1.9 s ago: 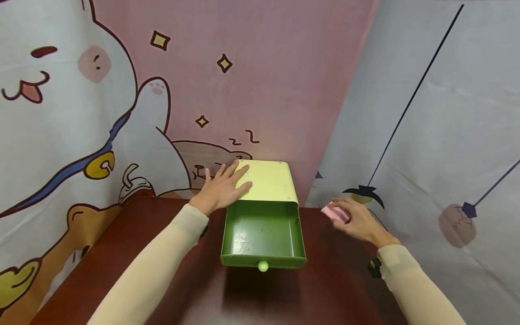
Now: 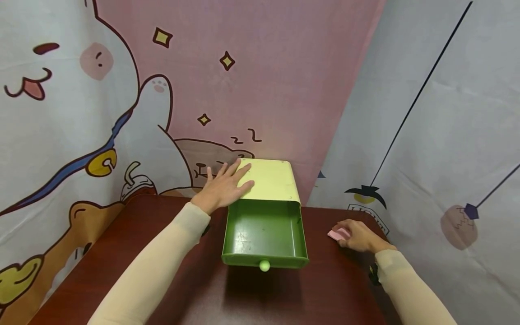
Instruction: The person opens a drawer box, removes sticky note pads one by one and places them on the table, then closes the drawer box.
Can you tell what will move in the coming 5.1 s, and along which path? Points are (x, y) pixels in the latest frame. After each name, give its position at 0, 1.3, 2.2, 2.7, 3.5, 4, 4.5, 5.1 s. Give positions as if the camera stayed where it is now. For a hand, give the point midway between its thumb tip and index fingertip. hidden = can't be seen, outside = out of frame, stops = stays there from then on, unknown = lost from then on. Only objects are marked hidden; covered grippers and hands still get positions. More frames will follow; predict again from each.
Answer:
right hand: (343, 239) (337, 239) (333, 232) (328, 228) (321, 225) (315, 224) (310, 230) (298, 240)

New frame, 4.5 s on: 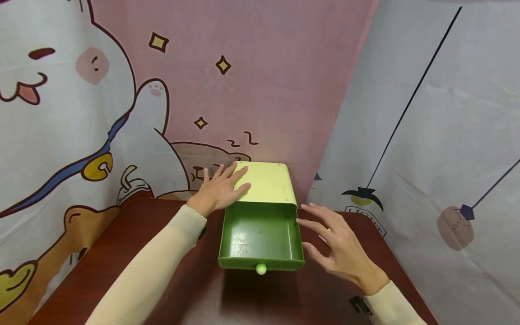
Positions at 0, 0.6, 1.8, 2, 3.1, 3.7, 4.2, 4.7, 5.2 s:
green drawer with round knob: (261, 238) (261, 238) (261, 238) (261, 238) (260, 237) (259, 232) (258, 229) (258, 226) (258, 221)
right hand: (306, 232) (294, 242) (265, 276) (262, 280) (263, 263) (263, 253) (260, 250) (260, 243) (261, 233)

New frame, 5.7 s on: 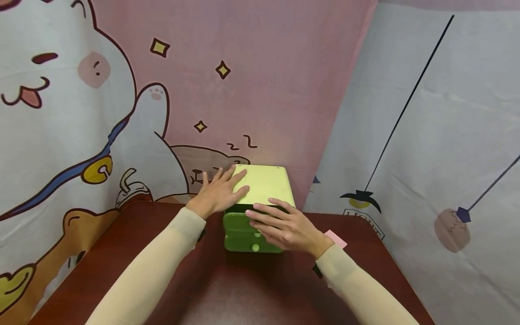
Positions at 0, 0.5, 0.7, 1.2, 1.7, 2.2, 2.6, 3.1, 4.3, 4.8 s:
right hand: (261, 226) (261, 221) (261, 219) (261, 216) (261, 217) (262, 218) (264, 221) (265, 235) (263, 238) (262, 237)

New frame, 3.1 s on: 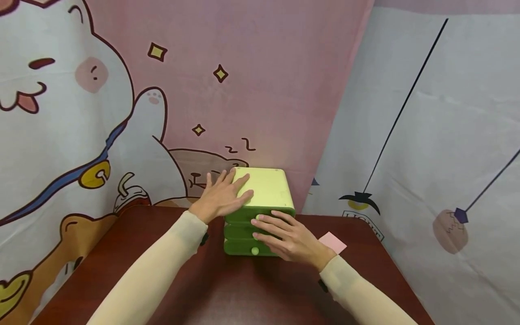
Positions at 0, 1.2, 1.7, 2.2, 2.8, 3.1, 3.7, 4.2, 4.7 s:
green drawer with round knob: (254, 233) (256, 233) (256, 232) (256, 232) (256, 235) (257, 237) (257, 241) (258, 245) (257, 249)
right hand: (264, 238) (262, 241) (261, 240) (260, 240) (261, 245) (261, 250) (263, 256) (264, 265) (264, 273)

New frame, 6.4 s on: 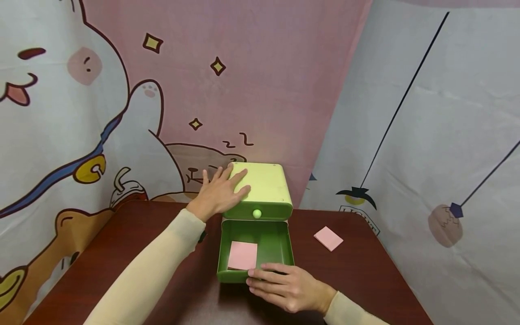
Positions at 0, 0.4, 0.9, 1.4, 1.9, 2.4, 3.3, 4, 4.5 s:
right hand: (261, 291) (260, 294) (260, 297) (262, 297) (260, 295) (258, 290) (257, 261) (252, 257) (251, 262)

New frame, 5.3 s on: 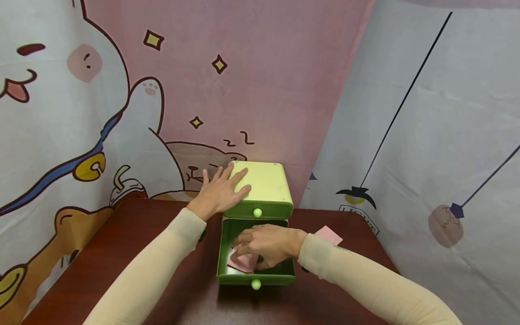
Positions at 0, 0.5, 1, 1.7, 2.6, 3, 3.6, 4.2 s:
pink sticky note pad: (243, 260) (245, 260) (244, 258) (245, 257) (248, 255) (250, 250) (259, 246) (272, 245)
right hand: (251, 266) (249, 265) (247, 266) (248, 266) (248, 262) (250, 255) (258, 250) (270, 250)

